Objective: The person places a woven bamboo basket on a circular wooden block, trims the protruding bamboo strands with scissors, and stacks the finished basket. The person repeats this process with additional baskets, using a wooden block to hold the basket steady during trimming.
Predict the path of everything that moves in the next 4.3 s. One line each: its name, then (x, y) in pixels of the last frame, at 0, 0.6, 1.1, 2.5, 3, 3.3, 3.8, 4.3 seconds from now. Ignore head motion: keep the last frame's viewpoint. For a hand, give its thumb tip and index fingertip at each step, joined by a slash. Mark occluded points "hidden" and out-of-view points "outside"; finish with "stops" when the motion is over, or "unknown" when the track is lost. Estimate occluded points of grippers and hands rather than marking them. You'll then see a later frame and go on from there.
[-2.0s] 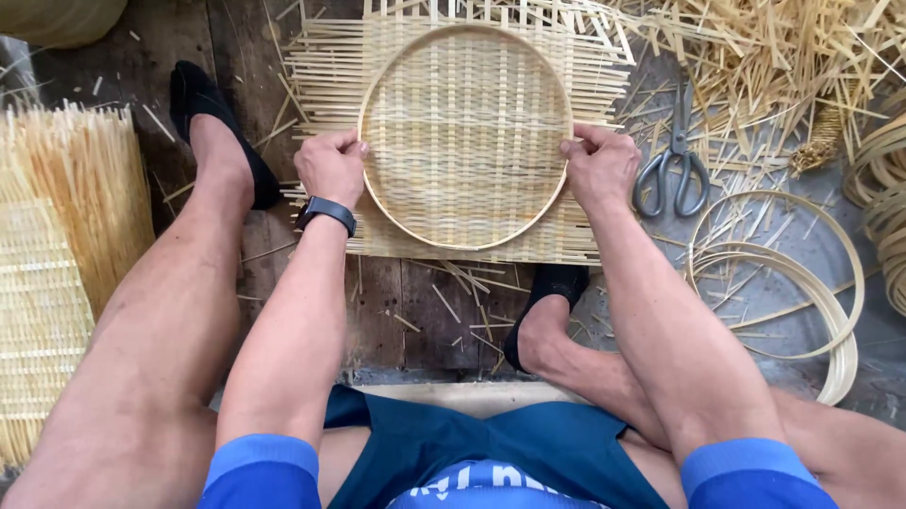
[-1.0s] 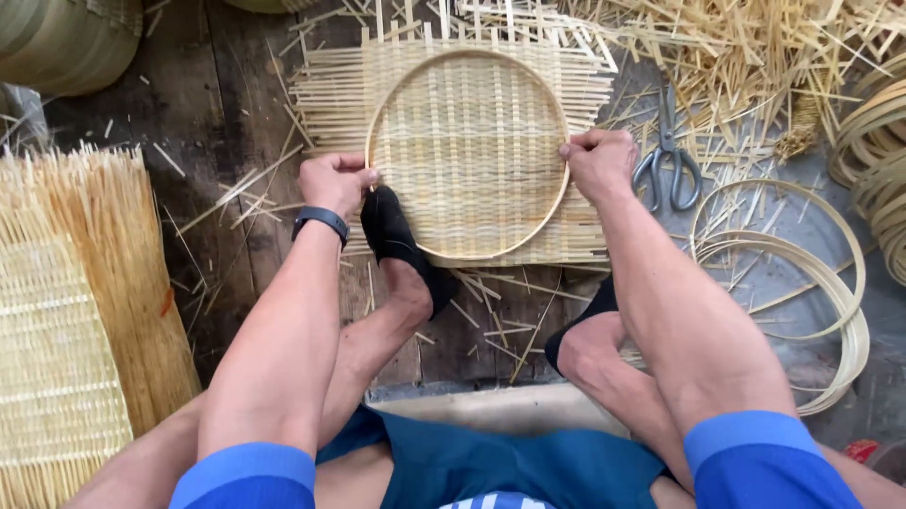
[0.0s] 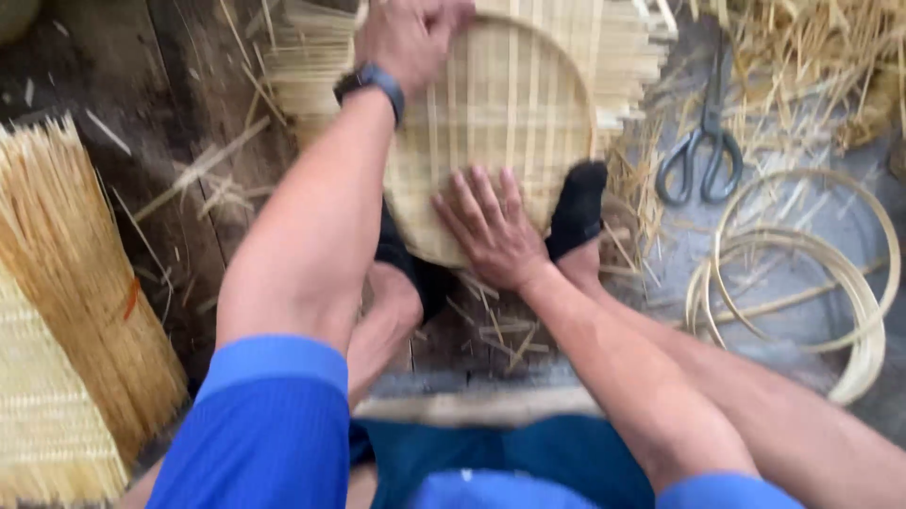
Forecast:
woven bamboo mat forming a round basket: (488, 141) (481, 144) (473, 174) (455, 168) (468, 135) (485, 152) (533, 159) (491, 146)
thin bamboo hoop: (488, 141) (478, 148) (468, 180) (455, 167) (468, 135) (485, 152) hidden hidden
round dark wooden block: hidden hidden hidden hidden hidden hidden (544, 122) (495, 142)
left hand: (468, 11)/(454, 14) (476, 34)/(477, 28) (479, 18)/(452, 41) (349, 59)/(353, 97) (302, 102)/(311, 117) (361, 100)/(354, 98) (341, 77)/(380, 74) (349, 108)/(348, 100)
right hand: (459, 247)/(438, 196) (473, 154)/(466, 119) (547, 39)/(541, 49) (437, 26)/outside (753, 232)/(751, 205) (598, 172)/(604, 158) (737, 75)/(686, 67) (662, 137)/(651, 118)

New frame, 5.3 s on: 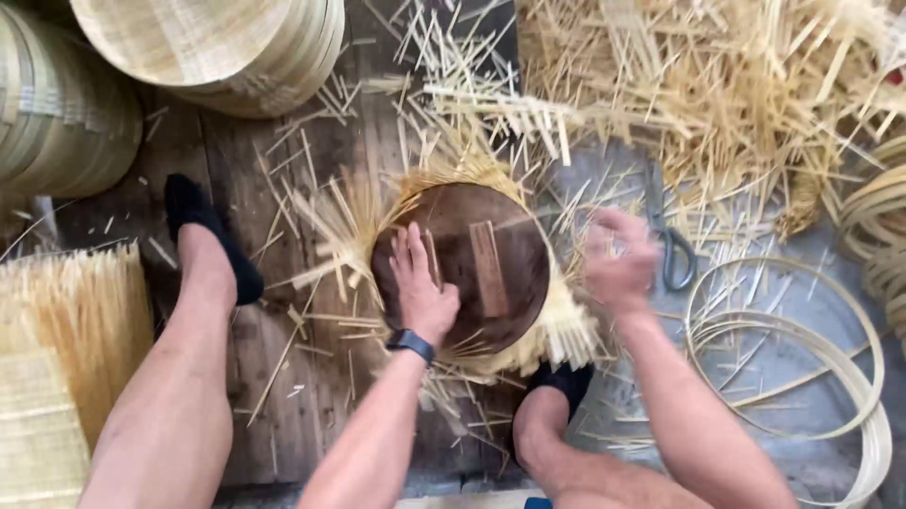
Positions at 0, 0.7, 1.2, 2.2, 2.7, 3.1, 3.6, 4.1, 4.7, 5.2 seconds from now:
woven bamboo mat forming a round basket: (460, 269) (443, 250) (438, 257) (443, 263) (445, 258) (450, 268) (441, 256) stops
round dark wooden block: (460, 269) (442, 250) (436, 255) (444, 262) (445, 257) (451, 267) (442, 256) stops
gray metal scissors: (662, 233) (627, 302) (558, 228) (550, 229) (543, 208) (563, 225) (545, 231) (539, 225) (564, 224) (572, 222)
left hand: (445, 268)/(405, 210) (486, 273)/(453, 217) (479, 272)/(448, 213) (455, 294)/(477, 232) (450, 300)/(483, 254) (442, 304)/(485, 275) (495, 242)/(413, 232) (504, 274)/(432, 220) (483, 304)/(455, 222) (449, 313)/(470, 238)
right hand: (584, 228)/(600, 204) (603, 313)/(625, 301) (577, 245)/(588, 236) (553, 227)/(578, 207) (546, 225)/(571, 194) (580, 223)/(588, 209) (546, 237)/(578, 210) (551, 229)/(574, 205) (577, 228)/(586, 209) (576, 230)/(588, 217)

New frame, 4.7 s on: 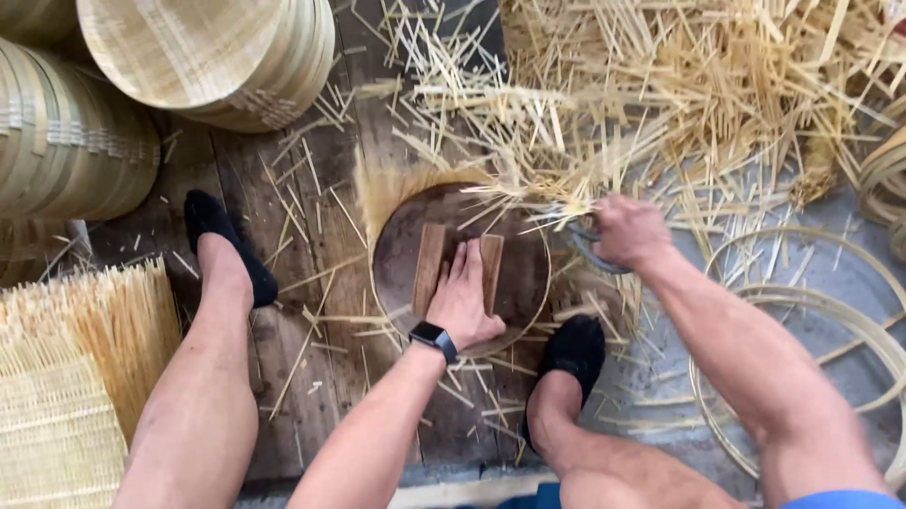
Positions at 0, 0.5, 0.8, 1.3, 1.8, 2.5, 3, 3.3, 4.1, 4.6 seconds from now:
woven bamboo mat forming a round basket: (462, 270) (459, 265) (462, 271) (461, 275) (460, 270) (460, 267) (456, 281) (445, 279) (459, 285) (459, 285)
thin bamboo hoop: (462, 270) (459, 265) (462, 271) (461, 275) (460, 270) (460, 267) (456, 281) (445, 279) (459, 285) (459, 285)
round dark wooden block: (462, 270) (459, 265) (462, 271) (461, 275) (460, 270) (460, 267) (456, 281) (445, 279) (459, 285) (459, 285)
gray metal scissors: (578, 226) (585, 223) (564, 217) (565, 231) (575, 240) (529, 204) (532, 216) (555, 211) (627, 217) (555, 227)
left hand: (499, 312)/(464, 233) (466, 323)/(481, 247) (462, 328)/(482, 253) (453, 318)/(489, 271) (456, 316)/(490, 277) (446, 329)/(485, 297) (500, 281)/(441, 253) (495, 274)/(422, 245) (498, 315)/(458, 246) (495, 324)/(467, 250)
right hand: (591, 229)/(599, 209) (589, 230)/(601, 217) (579, 222)/(587, 203) (582, 223)/(584, 200) (586, 238)/(602, 231) (587, 225)/(591, 195) (556, 225)/(571, 193) (573, 218)/(582, 204) (604, 224)/(623, 220) (590, 232)/(597, 225)

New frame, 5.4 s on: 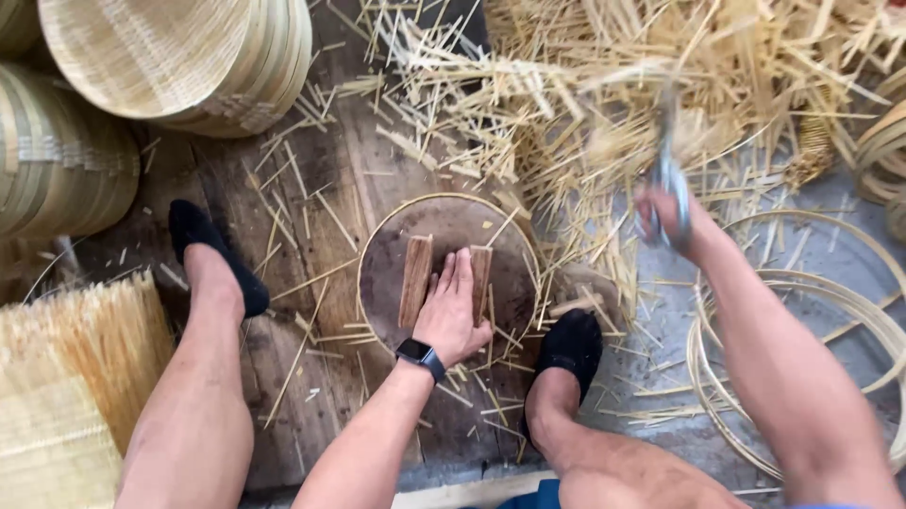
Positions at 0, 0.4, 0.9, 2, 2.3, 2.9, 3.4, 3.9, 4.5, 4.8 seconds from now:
woven bamboo mat forming a round basket: (449, 283) (449, 283) (449, 283) (456, 279) (457, 283) (469, 269) (464, 242) (423, 224) (478, 207) (489, 203)
thin bamboo hoop: (449, 283) (449, 283) (449, 283) (456, 279) (457, 283) (469, 269) (464, 242) (423, 224) (478, 207) (489, 203)
round dark wooden block: (449, 283) (449, 283) (449, 283) (456, 279) (457, 283) (468, 270) (462, 243) (426, 223) (491, 236) (500, 237)
gray metal scissors: (667, 177) (644, 201) (621, 194) stops
left hand: (483, 319)/(458, 246) (485, 321)/(454, 246) (473, 259)/(458, 228) (387, 235)/(374, 240) (388, 255)/(378, 252) (398, 306)/(409, 309) (456, 324)/(455, 321) (405, 293)/(390, 275) (446, 246)/(423, 208) (434, 246)/(427, 208)
right hand: (637, 193)/(644, 210) (647, 220)/(660, 203) (622, 220)/(640, 213) (540, 271)/(552, 260) (542, 275)/(552, 267) (559, 260)/(558, 258) (543, 276)/(539, 278) (529, 248)/(544, 218) (494, 231)/(487, 221) (515, 245)/(500, 232)

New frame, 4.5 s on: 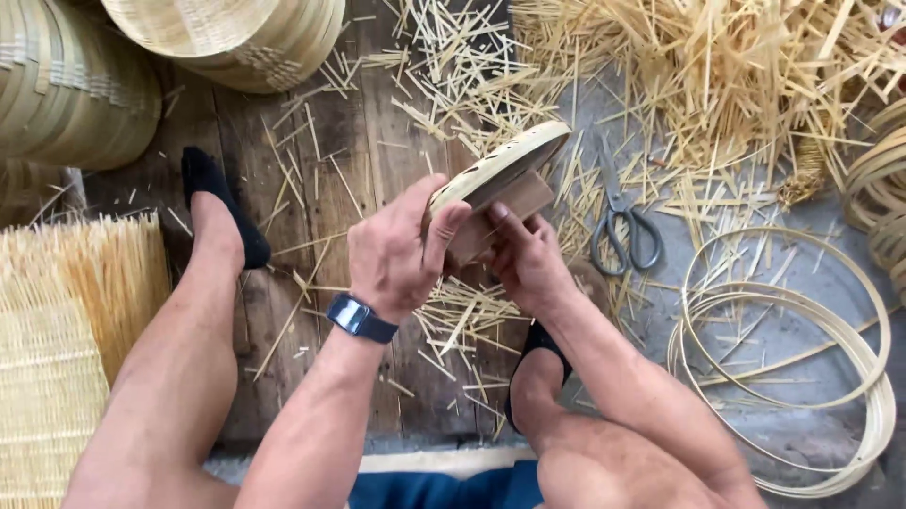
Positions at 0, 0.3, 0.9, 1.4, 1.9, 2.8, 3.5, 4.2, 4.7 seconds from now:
woven bamboo mat forming a round basket: (495, 167) (506, 165) (320, 147) (447, 214) (453, 210) outside outside outside hidden
thin bamboo hoop: (495, 167) (506, 165) (320, 147) (447, 214) (453, 210) outside outside outside hidden
round dark wooden block: (503, 198) (508, 206) (481, 232) (548, 230) (466, 206) (466, 206) (466, 206) (466, 206) hidden
square woven bamboo mat: (48, 403) (48, 403) (48, 403) (48, 403) (48, 403) (48, 403) (48, 403) outside (333, 126)
left hand: (459, 200)/(440, 166) (448, 198)/(443, 168) (192, 126)/(218, 175) (351, 157)/(360, 167) (506, 313)/(514, 271) (241, 38)/(254, 8) (172, 186)/(121, 144) outside (325, 308)/(339, 256)
right hand: (501, 206)/(494, 198) (519, 223)/(505, 211) (543, 270)/(521, 261) (546, 294)/(531, 316) (559, 291)/(540, 309) (566, 290)/(551, 307) (561, 273)/(547, 290) (527, 258)/(518, 264) (625, 221)/(562, 228)

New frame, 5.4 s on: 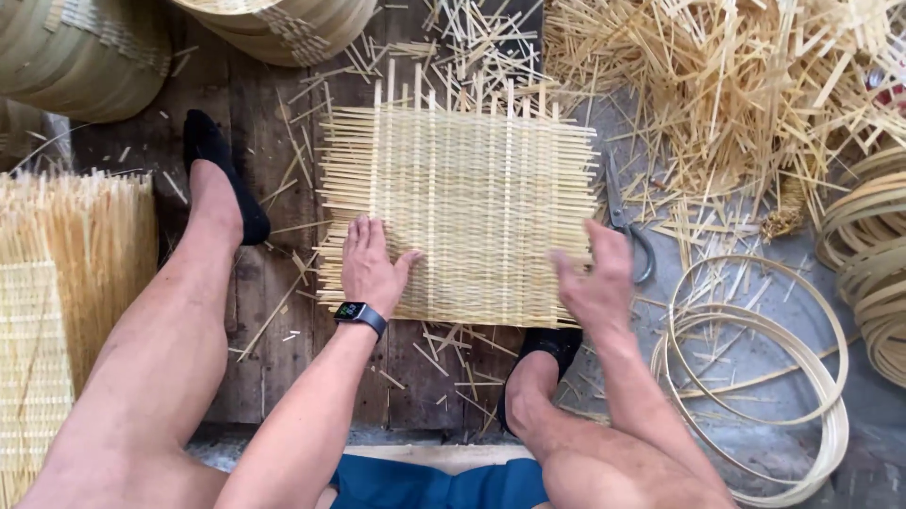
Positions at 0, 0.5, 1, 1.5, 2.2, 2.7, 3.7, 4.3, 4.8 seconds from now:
thin bamboo hoop: (757, 339) (757, 339) (757, 339) (758, 253) (581, 265) (566, 361) (520, 179) (478, 187) (481, 178)
left hand: (421, 252)/(370, 216) (455, 296)/(451, 226) (461, 322)/(483, 258) (534, 265)/(523, 200) (430, 180)/(424, 224) (430, 211)/(463, 292) (295, 158)/(336, 182) (289, 141)/(305, 188) (301, 171)/(317, 213)
right hand: (555, 255)/(590, 223) (529, 260)/(556, 226) (694, 328)/(726, 317) (791, 339)/(788, 330) (763, 147)/(733, 203) (479, 270)/(545, 239) (750, 129)/(671, 170) (690, 160)/(657, 228) (675, 175)/(639, 221)

